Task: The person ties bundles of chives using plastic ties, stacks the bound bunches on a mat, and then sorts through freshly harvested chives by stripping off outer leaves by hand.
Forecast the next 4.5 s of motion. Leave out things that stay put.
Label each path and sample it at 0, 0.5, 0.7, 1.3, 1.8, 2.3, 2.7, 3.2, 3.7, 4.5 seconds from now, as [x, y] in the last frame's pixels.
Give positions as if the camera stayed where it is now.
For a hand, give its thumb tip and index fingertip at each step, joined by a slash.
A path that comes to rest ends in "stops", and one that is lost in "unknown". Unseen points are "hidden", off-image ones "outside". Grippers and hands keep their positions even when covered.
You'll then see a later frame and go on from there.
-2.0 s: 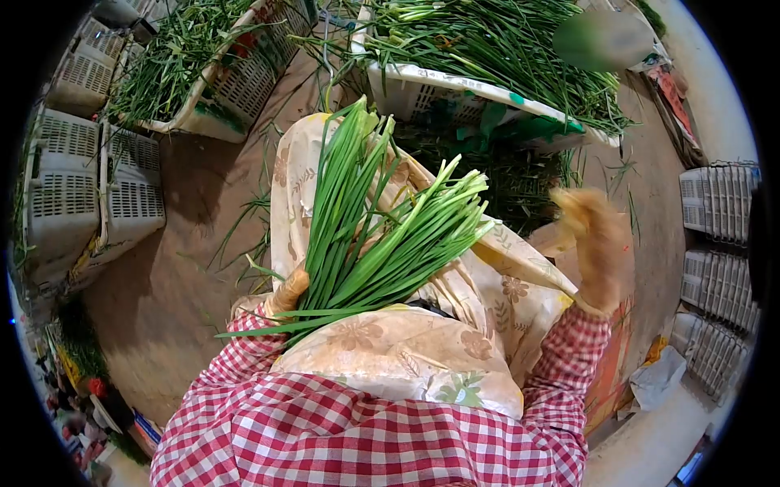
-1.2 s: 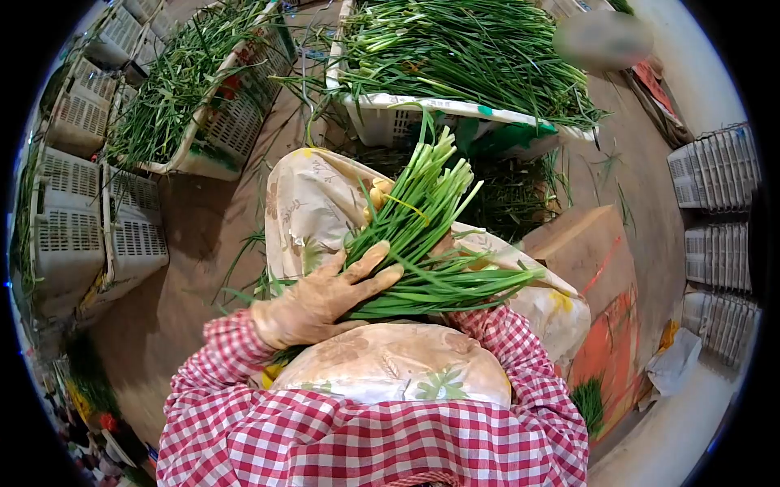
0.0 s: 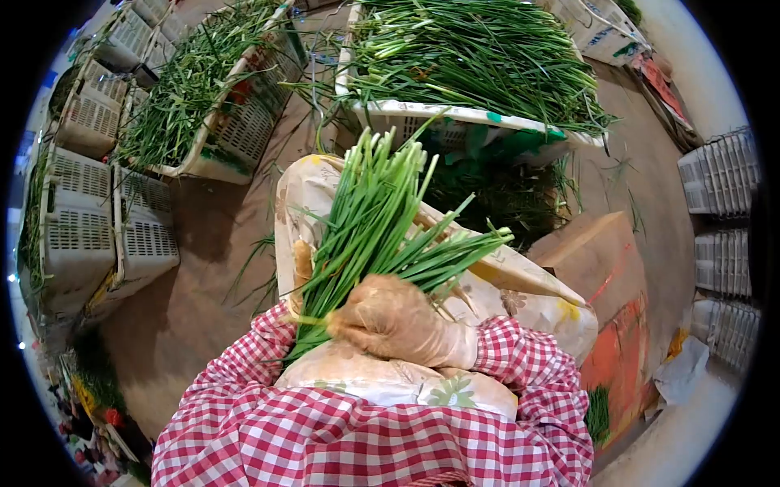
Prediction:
bunch of green chives: [372, 237] [361, 251] [365, 247] [371, 249] [365, 249] [350, 247] [347, 248] [353, 249] [352, 244] [370, 246]
left hand: [296, 242]/[354, 235] [275, 252]/[328, 231] [278, 263]/[324, 234] [269, 272]/[327, 237] [264, 281]/[320, 241] [253, 277]/[303, 241] [255, 267]/[307, 232] [264, 267]/[313, 235] [265, 274]/[311, 243] [344, 307]/[347, 259]
right hand: [343, 322]/[349, 322] [499, 222]/[513, 172] [430, 252]/[429, 225] [498, 239]/[498, 222] [527, 197]/[528, 185] [562, 184]/[569, 174] [441, 241]/[446, 236] [469, 218]/[472, 223] [435, 241]/[438, 231] [424, 222]/[439, 190]

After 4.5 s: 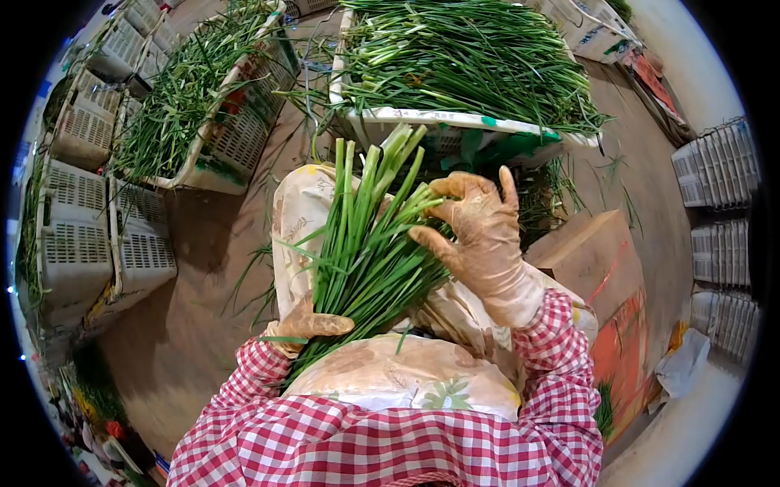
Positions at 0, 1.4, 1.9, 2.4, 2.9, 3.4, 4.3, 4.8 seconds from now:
left hand: [345, 317]/[346, 269] [343, 318]/[343, 283] [341, 328]/[343, 306] [328, 312]/[333, 305] [329, 312]/[333, 305] [328, 310]/[332, 306] [322, 298]/[344, 281] [321, 302]/[342, 290]
right hand: [424, 231]/[437, 198] [480, 218]/[482, 214] [557, 191]/[565, 190] [505, 210]/[502, 210] [503, 201]/[495, 184] [530, 193]/[513, 202] [489, 222]/[490, 217] [530, 191]/[528, 183]

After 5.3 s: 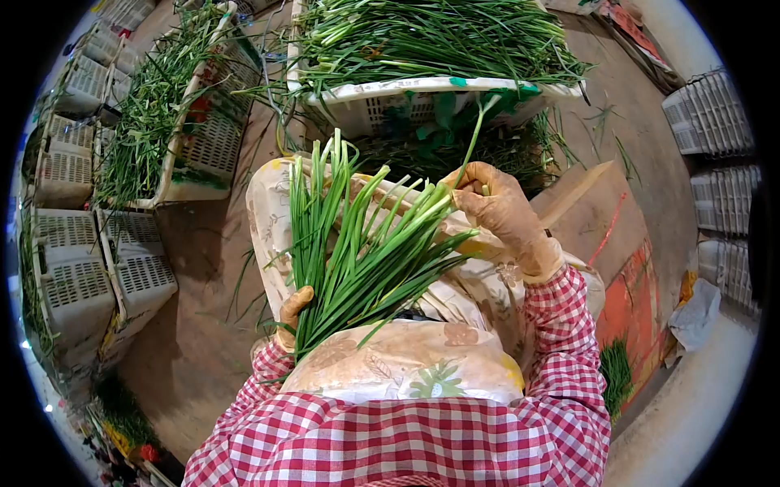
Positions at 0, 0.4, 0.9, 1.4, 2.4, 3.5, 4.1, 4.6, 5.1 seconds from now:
bunch of green chives: [353, 253] [356, 255] [357, 256] [357, 255] [346, 256] [374, 249] [375, 245] stops
left hand: [305, 291]/[328, 263] [309, 288]/[329, 261] [305, 283]/[327, 270] [305, 287]/[325, 271] [278, 299]/[307, 269] [346, 311]/[351, 289] [328, 291]/[347, 282] [338, 293]/[349, 277] [343, 299]/[351, 274]
right hand: [449, 194]/[447, 188] [454, 218]/[453, 212] [444, 228]/[439, 224] [454, 188]/[455, 189] [428, 236]/[413, 202] [401, 198]/[374, 141] [484, 122]/[487, 123] [482, 128]/[469, 89] [495, 130]/[489, 127]

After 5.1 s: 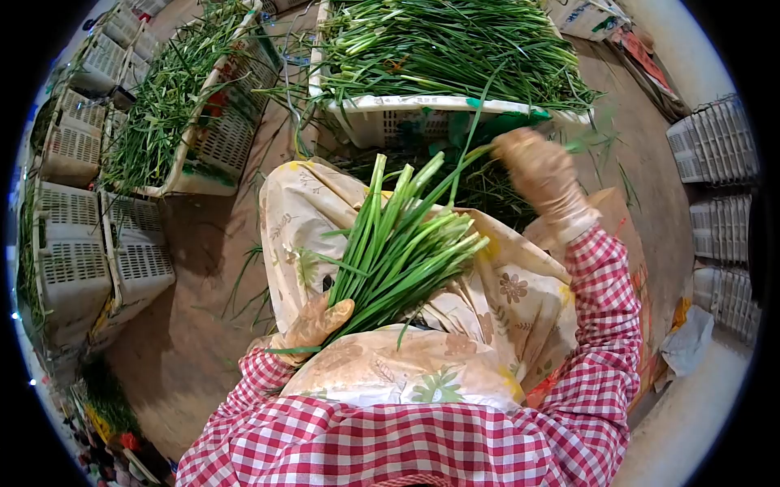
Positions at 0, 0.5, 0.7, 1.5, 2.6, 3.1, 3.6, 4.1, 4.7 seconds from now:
bunch of green chives: [392, 256] [398, 258] [398, 257] [398, 257] [391, 261] [379, 261] [371, 262] [373, 265] [349, 254]
left hand: [353, 305]/[360, 281] [360, 313]/[367, 289] [359, 310]/[369, 290] [356, 309]/[361, 293] [350, 325]/[360, 279] [325, 313]/[342, 276] [325, 316]/[341, 281] [317, 317]/[336, 279] [278, 301]/[314, 272]
right hand: [510, 152]/[506, 150] [462, 160]/[448, 156] [442, 177]/[440, 184] [475, 192]/[464, 178] [529, 158]/[500, 164] [499, 247]/[495, 261] [450, 242]/[453, 223] [427, 245]/[439, 238] [537, 143]/[544, 132]

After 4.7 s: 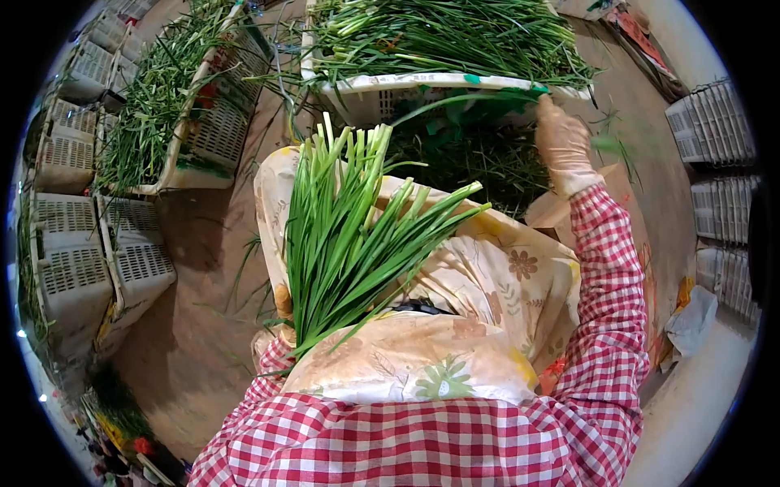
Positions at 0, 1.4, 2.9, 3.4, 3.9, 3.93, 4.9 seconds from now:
bunch of green chives: [351, 237] [314, 212] [331, 216] [315, 220] [301, 224] [302, 224] [304, 203]
left hand: [280, 290]/[315, 258] [250, 270]/[303, 215] unknown
right hand: [539, 118]/[545, 107] [379, 198]/[421, 96] [427, 142]/[414, 148] [481, 118]/[472, 109] [431, 145]/[412, 145] [433, 142]/[409, 143] [591, 115]/[572, 121]

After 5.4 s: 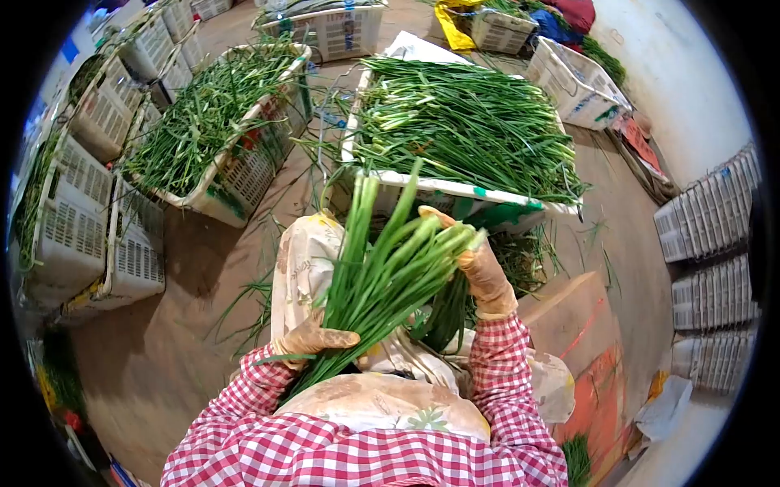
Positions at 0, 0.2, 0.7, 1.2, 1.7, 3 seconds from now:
bunch of green chives: [384, 280] [408, 287] [432, 307] [440, 325] [444, 309] [444, 294]
left hand: [356, 339]/[370, 302] [379, 345]/[384, 318] [393, 348]/[399, 337] [374, 351]/[375, 311] [489, 270]/[493, 218] [472, 252]/[500, 268]
right hand: [464, 254]/[435, 213] [450, 264]/[445, 225] [507, 266]/[488, 227] [520, 278]/[497, 236] [497, 265]/[485, 239] [463, 262]/[476, 226]

